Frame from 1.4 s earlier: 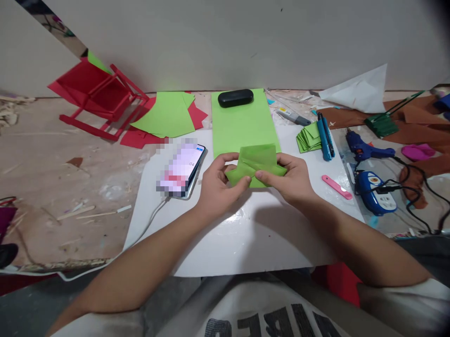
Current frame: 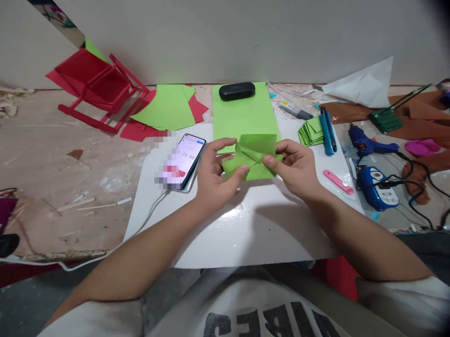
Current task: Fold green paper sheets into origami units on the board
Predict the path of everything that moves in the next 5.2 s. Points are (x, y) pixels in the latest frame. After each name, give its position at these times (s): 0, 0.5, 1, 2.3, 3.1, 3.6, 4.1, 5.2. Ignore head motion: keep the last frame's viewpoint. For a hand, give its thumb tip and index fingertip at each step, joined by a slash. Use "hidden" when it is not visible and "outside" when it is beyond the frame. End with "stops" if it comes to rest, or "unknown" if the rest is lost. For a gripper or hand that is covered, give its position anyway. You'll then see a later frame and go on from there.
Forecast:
folded green paper origami unit: (255, 158) (254, 169) (250, 173) (255, 172) (254, 158) (252, 162) stops
left hand: (255, 168)/(233, 145) (254, 162)/(240, 165) (253, 168)/(241, 170) (232, 165)/(244, 166) (250, 164)/(243, 161) (256, 166)/(246, 171) (260, 169)/(249, 165) (245, 163)/(236, 140)
right hand: (256, 162)/(268, 156) (255, 166)/(262, 160) (248, 168)/(261, 165) (266, 161)/(266, 162) (258, 159)/(274, 151) (252, 169)/(263, 155) (249, 172)/(257, 165) (255, 171)/(267, 163)

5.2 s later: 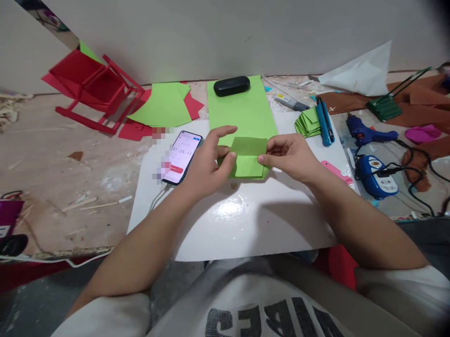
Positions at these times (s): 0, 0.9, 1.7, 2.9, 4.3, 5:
folded green paper origami unit: (248, 158) (253, 146) (252, 154) (253, 167) (243, 164) (255, 157)
left hand: (241, 156)/(231, 133) (249, 154)/(236, 150) (247, 154)/(238, 159) (232, 155)/(234, 163) (250, 162)/(247, 163) (245, 157)/(241, 161)
right hand: (251, 163)/(263, 156) (253, 151)/(261, 133) (247, 164)/(254, 154) (268, 161)/(259, 167) (256, 159)/(250, 162) (267, 147)/(263, 150)

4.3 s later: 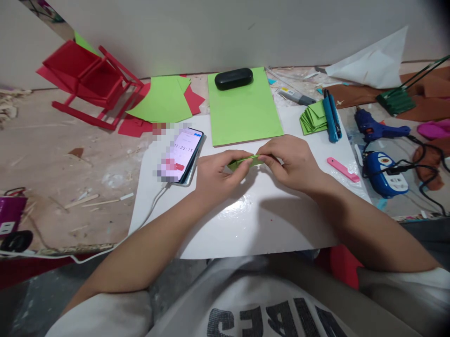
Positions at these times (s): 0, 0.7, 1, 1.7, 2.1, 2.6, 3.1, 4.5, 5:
folded green paper origami unit: (246, 161) (259, 154) (256, 162) (260, 153) (260, 151) (272, 139) (255, 157) (261, 149) (255, 157)
left hand: (253, 159)/(250, 160) (248, 154)/(244, 158) (251, 158)/(247, 161) (252, 156)/(247, 153) (252, 159)/(250, 154) (241, 155)/(243, 146) (250, 154)/(247, 159) (254, 158)/(250, 150) (256, 161)/(252, 160)
right hand: (259, 156)/(253, 159) (271, 143)/(266, 147) (259, 153)/(257, 156) (266, 145)/(262, 149) (268, 143)/(263, 147) (277, 133)/(272, 137) (265, 149)/(262, 152) (260, 153)/(261, 137) (259, 153)/(260, 127)

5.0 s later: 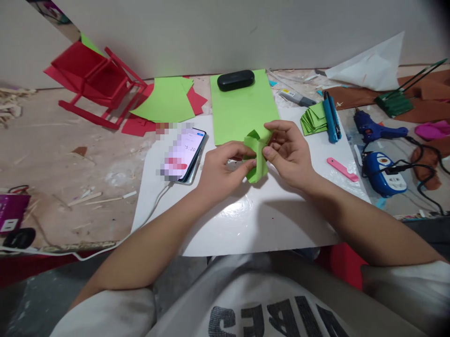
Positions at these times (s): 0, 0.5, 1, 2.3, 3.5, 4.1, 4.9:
folded green paper origami unit: (257, 155) (251, 162) (250, 159) (254, 170) (250, 158) (244, 167) (246, 170)
left hand: (258, 160)/(254, 159) (249, 157)/(245, 158) (251, 159)/(244, 158) (247, 157)/(250, 160) (256, 159)/(246, 149) (257, 149)/(240, 158) (257, 149)/(245, 156)
right hand: (262, 152)/(262, 127) (258, 159)/(252, 134) (257, 156)/(256, 136) (260, 147)/(259, 150) (259, 150)/(259, 147) (258, 147)/(266, 141) (259, 148)/(259, 153)

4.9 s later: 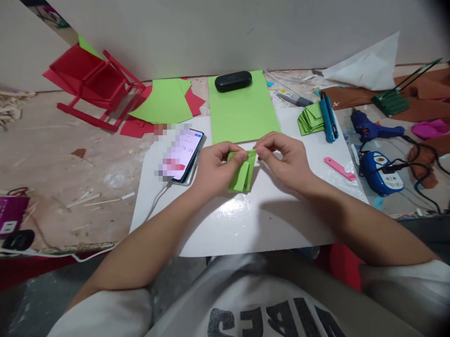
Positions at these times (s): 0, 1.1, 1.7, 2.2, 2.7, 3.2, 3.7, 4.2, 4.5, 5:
folded green paper origami unit: (243, 170) (255, 148) (252, 158) (246, 160) (242, 155) (240, 159) (241, 160) (241, 161) (242, 168) (246, 170)
left hand: (254, 149)/(242, 156) (256, 158)/(244, 150) (257, 161)/(248, 162) (254, 157)/(246, 151) (254, 160)/(244, 159) (251, 159)/(241, 164) (250, 158)/(248, 147) (253, 152)/(244, 157) (257, 155)/(248, 160) (255, 151)/(246, 163)
right hand: (255, 148)/(256, 154) (261, 143)/(261, 149) (261, 152)/(265, 138) (256, 154)/(258, 147) (257, 150)/(256, 153) (252, 157)/(250, 159) (254, 154)/(251, 151) (252, 156)/(259, 165) (255, 156)/(261, 164) (251, 161)/(258, 167)

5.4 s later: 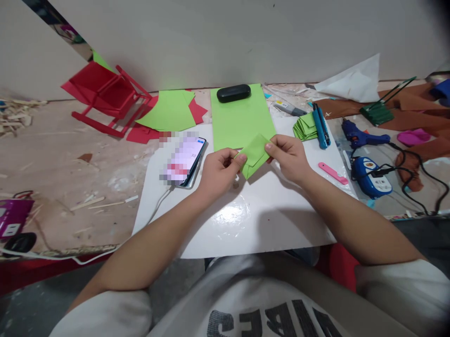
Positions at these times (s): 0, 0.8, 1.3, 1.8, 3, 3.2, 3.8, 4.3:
folded green paper origami unit: (255, 156) (277, 138) (297, 154) hidden (322, 153) stops
left hand: (252, 153)/(241, 166) (243, 152)/(239, 154) (232, 152)/(233, 151) (225, 148)/(225, 148) (224, 150)/(227, 152) (224, 150)/(227, 151) (222, 146)/(226, 148) (222, 147)/(226, 149)
right hand: (260, 146)/(267, 158) (285, 125)/(290, 137) (303, 122)/(297, 119) (300, 152)/(296, 144) (258, 149)/(258, 115) (260, 146)/(260, 125) (258, 150)/(262, 133) (256, 148)/(268, 134)

